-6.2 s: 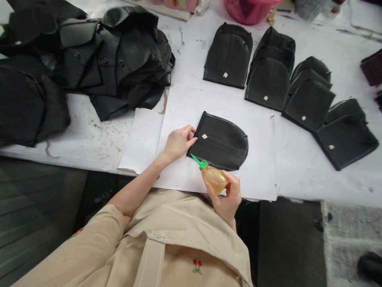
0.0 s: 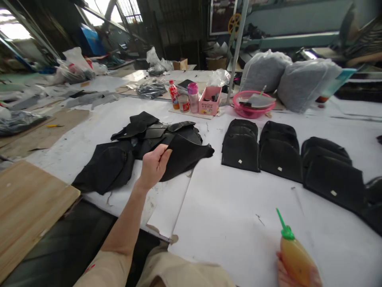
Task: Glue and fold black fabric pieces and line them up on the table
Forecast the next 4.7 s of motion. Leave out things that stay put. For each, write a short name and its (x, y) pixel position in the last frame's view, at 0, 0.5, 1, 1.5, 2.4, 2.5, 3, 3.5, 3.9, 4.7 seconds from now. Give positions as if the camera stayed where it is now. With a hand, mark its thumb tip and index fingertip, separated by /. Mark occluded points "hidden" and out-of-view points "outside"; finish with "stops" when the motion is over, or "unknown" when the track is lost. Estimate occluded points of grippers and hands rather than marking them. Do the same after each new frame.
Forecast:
black fabric piece with white sticker: (184, 155) (212, 214) (213, 209) (213, 209) (219, 219) (217, 213) (212, 202) (210, 197) (213, 197) (215, 208)
left hand: (171, 150)/(170, 156) (222, 198)/(224, 189) (212, 254)/(212, 243) (213, 254)/(210, 248) (214, 202)/(213, 205) (213, 176)/(210, 176) (225, 203)/(222, 203) (218, 189)/(219, 182) (214, 179)/(214, 181) (239, 196)/(235, 192)

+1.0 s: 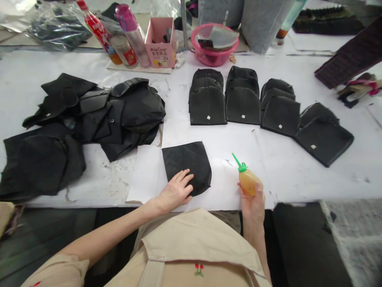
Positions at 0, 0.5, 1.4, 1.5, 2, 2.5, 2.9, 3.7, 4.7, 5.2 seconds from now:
glue bottle with green nozzle: (248, 182) (248, 183) (248, 183) (248, 183) (248, 183) (248, 183) (248, 184) (249, 183) (243, 165) (242, 163)
black fabric piece with white sticker: (188, 167) (188, 167) (193, 173) (191, 169) (187, 162) (186, 158) (187, 157) (191, 166) stops
left hand: (193, 199)/(191, 193) (195, 199)/(191, 196) (186, 161)/(186, 163) (180, 137)/(178, 138) (199, 158)/(196, 159) (192, 149)/(191, 142) (186, 141)/(186, 143) (211, 150)/(207, 147) (209, 180)/(212, 154) (209, 179)/(212, 153)
right hand: (257, 182)/(251, 178) (258, 182)/(251, 178) (256, 182)/(250, 179) (256, 182)/(250, 179) (257, 182)/(250, 179) (257, 183)/(250, 179) (258, 183)/(251, 179) (258, 182)/(251, 178) (242, 166)/(250, 160) (240, 165)/(249, 158)

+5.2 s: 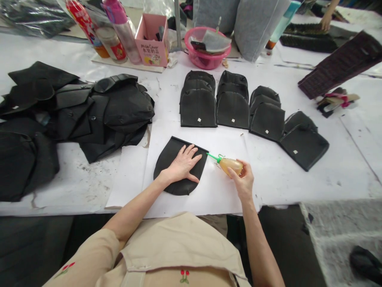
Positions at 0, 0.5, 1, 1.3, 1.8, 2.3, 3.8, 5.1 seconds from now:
glue bottle with green nozzle: (230, 167) (230, 171) (229, 175) (228, 178) (228, 183) (226, 189) (221, 203) (219, 207)
left hand: (197, 182)/(201, 156) (197, 182)/(200, 156) (197, 182)/(201, 156) (197, 182)/(201, 156) (195, 180)/(198, 161) (190, 192)/(190, 183) (188, 189)/(188, 186) (185, 189)/(189, 187)
right hand: (228, 168)/(236, 161) (228, 173)/(235, 165) (227, 178)/(235, 168) (226, 182)/(234, 171) (225, 186)/(233, 176) (223, 193)/(230, 181) (218, 208)/(225, 193) (217, 211)/(223, 196)

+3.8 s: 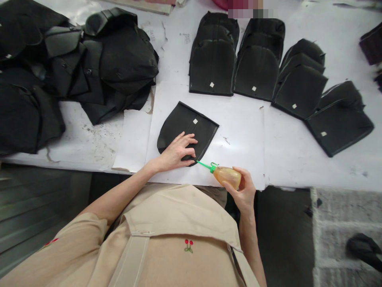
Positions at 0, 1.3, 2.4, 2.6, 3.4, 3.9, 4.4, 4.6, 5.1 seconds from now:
glue bottle with green nozzle: (226, 177) (223, 180) (235, 180) (234, 180) (232, 183) (230, 183) (224, 185) stops
left hand: (193, 160)/(193, 158) (190, 160)/(194, 158) (206, 152)/(204, 144) (206, 152)/(204, 144) (206, 151)/(204, 144) (207, 151)/(204, 143) (207, 151)/(205, 143) (201, 154)/(201, 145) (192, 156)/(195, 145)
right hand: (222, 181)/(232, 169) (221, 184)/(229, 171) (231, 182)/(244, 175) (229, 182)/(243, 175) (226, 185)/(242, 178) (225, 185)/(239, 177) (219, 188)/(233, 178) stops

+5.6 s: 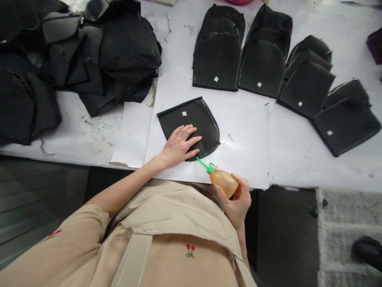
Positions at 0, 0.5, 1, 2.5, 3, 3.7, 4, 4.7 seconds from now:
glue bottle with green nozzle: (223, 183) (220, 183) (216, 182) (238, 186) (239, 187) (238, 186) (239, 186) (226, 186)
black fabric piece with white sticker: (190, 130) (191, 129) (191, 129) (195, 127) (201, 129) (203, 134) stops
left hand: (197, 150)/(201, 139) (190, 150)/(199, 140) (188, 153)/(199, 141) (200, 152)/(205, 137) (214, 150)/(213, 137) stops
right hand: (217, 187)/(232, 175) (216, 187)/(229, 175) (211, 186)/(224, 174) (245, 188)/(243, 177) (234, 188)/(250, 183) (228, 186)/(250, 185) (228, 187)/(249, 185) (218, 188)/(237, 183)

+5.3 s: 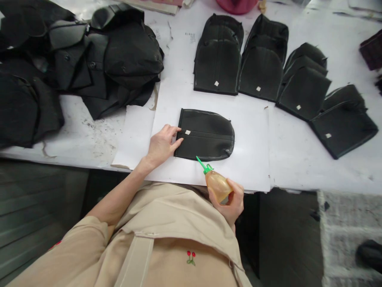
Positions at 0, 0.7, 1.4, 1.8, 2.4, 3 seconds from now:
glue bottle with green nozzle: (217, 185) (202, 178) (213, 176) (259, 173) (292, 173) (291, 173)
black fabric piece with white sticker: (205, 135) (204, 135) (204, 135) (205, 140) (214, 143) (301, 53)
left hand: (181, 139)/(182, 132) (179, 139)/(180, 133) (179, 138)/(179, 131) (183, 130)/(177, 135) (196, 133)/(198, 125) (274, 77)/(271, 67)
right hand: (209, 189)/(227, 180) (196, 184)/(210, 170) (215, 176)/(217, 166) (270, 173)/(262, 164) (307, 176)/(297, 171) (303, 176)/(295, 170)

